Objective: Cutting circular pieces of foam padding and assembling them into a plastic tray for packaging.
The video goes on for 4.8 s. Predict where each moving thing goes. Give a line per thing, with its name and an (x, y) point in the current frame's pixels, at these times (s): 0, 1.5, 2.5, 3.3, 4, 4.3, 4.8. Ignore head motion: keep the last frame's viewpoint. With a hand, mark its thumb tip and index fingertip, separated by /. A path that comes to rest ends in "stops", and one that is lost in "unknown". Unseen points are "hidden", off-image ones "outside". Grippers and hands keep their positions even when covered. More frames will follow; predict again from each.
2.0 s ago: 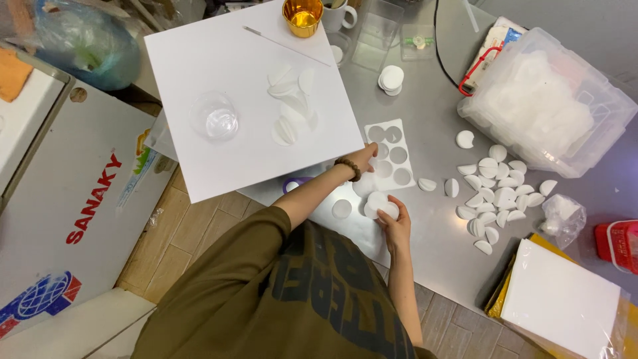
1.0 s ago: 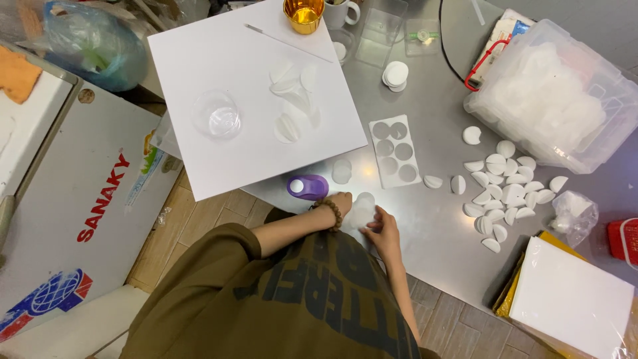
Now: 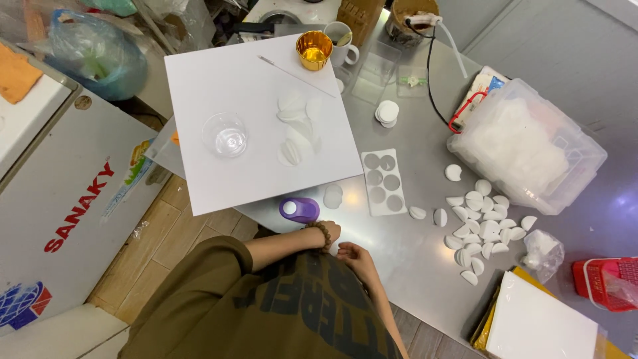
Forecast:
bunch of white foam discs: (335, 248) (403, 221) (407, 224) (397, 141) (409, 132) stops
left hand: (323, 248)/(324, 240) (397, 230)/(415, 214) (398, 246)/(397, 231) (402, 148)/(396, 138) (386, 144)/(380, 142) (355, 179)/(354, 173) (346, 192)/(344, 181)
right hand: (341, 257)/(340, 247) (425, 206)/(404, 198) (407, 233)/(404, 225) (421, 231)/(414, 232) (406, 239)/(400, 240) (382, 224)/(382, 218) (341, 203)/(349, 191)

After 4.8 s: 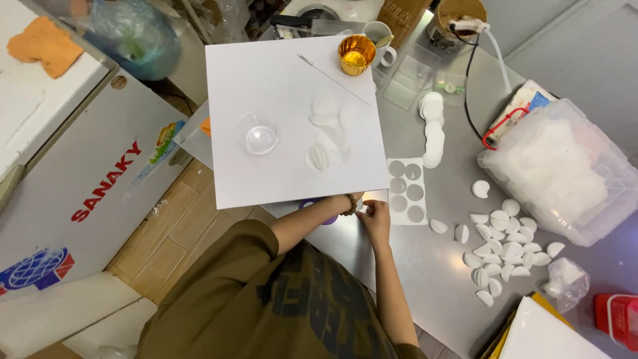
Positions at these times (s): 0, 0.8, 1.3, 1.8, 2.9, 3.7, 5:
thin translucent foam disc: (361, 206) (404, 248) (469, 252) (508, 282) (497, 313) (503, 323) (501, 335)
left hand: (364, 206)/(363, 195) (405, 242)/(406, 240) (464, 251)/(462, 247) (500, 288)/(500, 278) (505, 341)/(510, 327) (503, 353)/(516, 345) outside/(514, 354)
right hand: (357, 214)/(366, 203) (419, 257)/(422, 256) (497, 306)/(503, 307) (512, 293)/(516, 292) (502, 327)/(482, 295) (527, 334)/(483, 294) (520, 340)/(485, 300)

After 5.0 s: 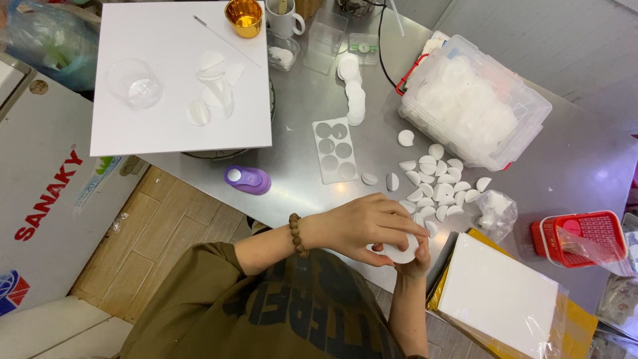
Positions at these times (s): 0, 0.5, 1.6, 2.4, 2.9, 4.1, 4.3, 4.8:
thin translucent foam disc: (401, 248) (401, 251) (400, 253) (411, 222) (408, 224) (308, 200) (275, 194) (172, 138)
left hand: (389, 263)/(392, 251) (388, 264)/(394, 253) (386, 266)/(409, 248) (399, 234)/(398, 224) (397, 226)/(399, 218) (307, 186)/(305, 186) (265, 181)/(264, 182) (169, 121)/(164, 124)
right hand: (421, 250)/(391, 223) (423, 254)/(393, 233) (417, 256)/(391, 224) (406, 232)/(408, 222) (401, 230)/(402, 226) (327, 209)/(325, 199) (285, 194)/(286, 193) (311, 162)/(313, 154)

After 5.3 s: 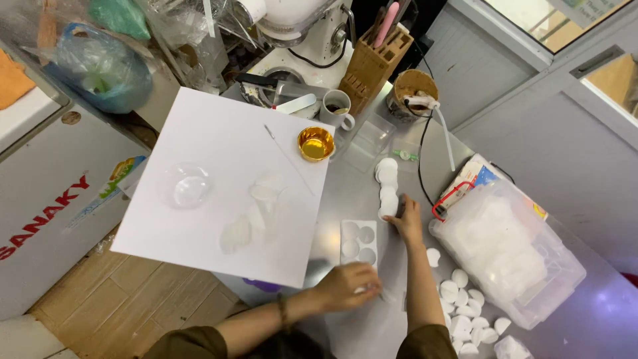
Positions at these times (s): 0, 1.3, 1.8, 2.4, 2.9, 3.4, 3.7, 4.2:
bunch of white foam discs: (389, 201) (395, 187) (410, 198) (423, 193) (420, 188) (383, 129) (359, 137) (359, 137)
stack of white foam discs: (387, 171) (395, 187) (411, 198) (424, 193) (421, 188) (384, 129) (359, 137) (359, 137)
left hand: (374, 288)/(373, 283) (393, 199)/(391, 178) (409, 204)/(413, 188) (418, 204)/(426, 182) (406, 188)/(415, 166) (378, 122)/(376, 117) (387, 150)/(385, 145) (392, 155)/(382, 141)
right hand: (384, 218)/(404, 195) (390, 197)/(399, 183) (423, 196)/(408, 190) (428, 187)/(417, 177) (432, 190)/(422, 176) (402, 228)/(396, 218) (409, 241)/(403, 232) (407, 255)/(400, 247)

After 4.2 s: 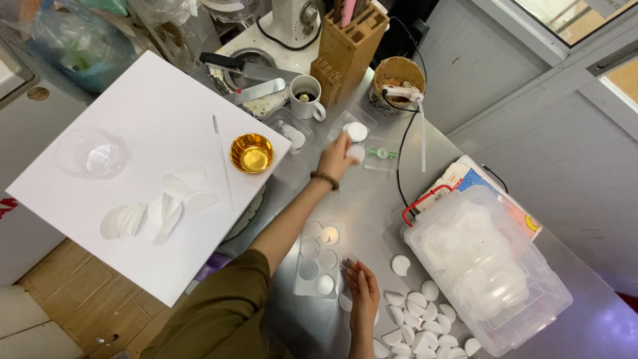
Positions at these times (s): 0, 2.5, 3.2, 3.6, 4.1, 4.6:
left hand: (358, 161)/(347, 145) (305, 321)/(296, 303) outside outside outside outside
right hand: (363, 273)/(358, 263) outside outside outside outside outside

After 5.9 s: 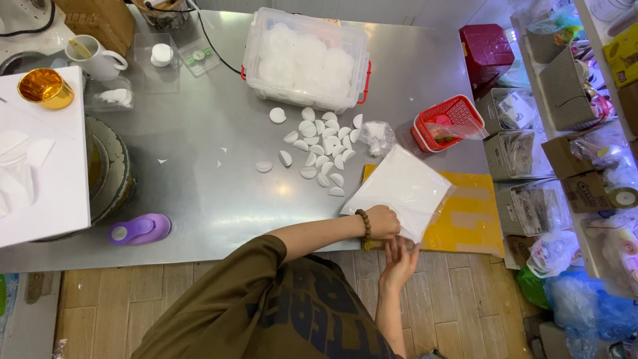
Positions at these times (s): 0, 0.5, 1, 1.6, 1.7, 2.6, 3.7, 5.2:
single translucent foam sheet: hidden hidden hidden hidden hidden (393, 198) (279, 161) (221, 176)
left hand: (393, 236)/(390, 231) (393, 239)/(403, 231) (396, 230)/(412, 228) (401, 239)/(408, 229) (401, 240)/(406, 229) (401, 236)/(400, 232) (226, 179)/(217, 161) (198, 191)/(186, 186)
right hand: (406, 246)/(418, 240) (413, 245)/(409, 235) (415, 246)/(411, 237) (415, 245)/(409, 236) (415, 245)/(409, 236) (429, 249)/(426, 235) (313, 176)/(316, 164) (243, 196)/(247, 191)

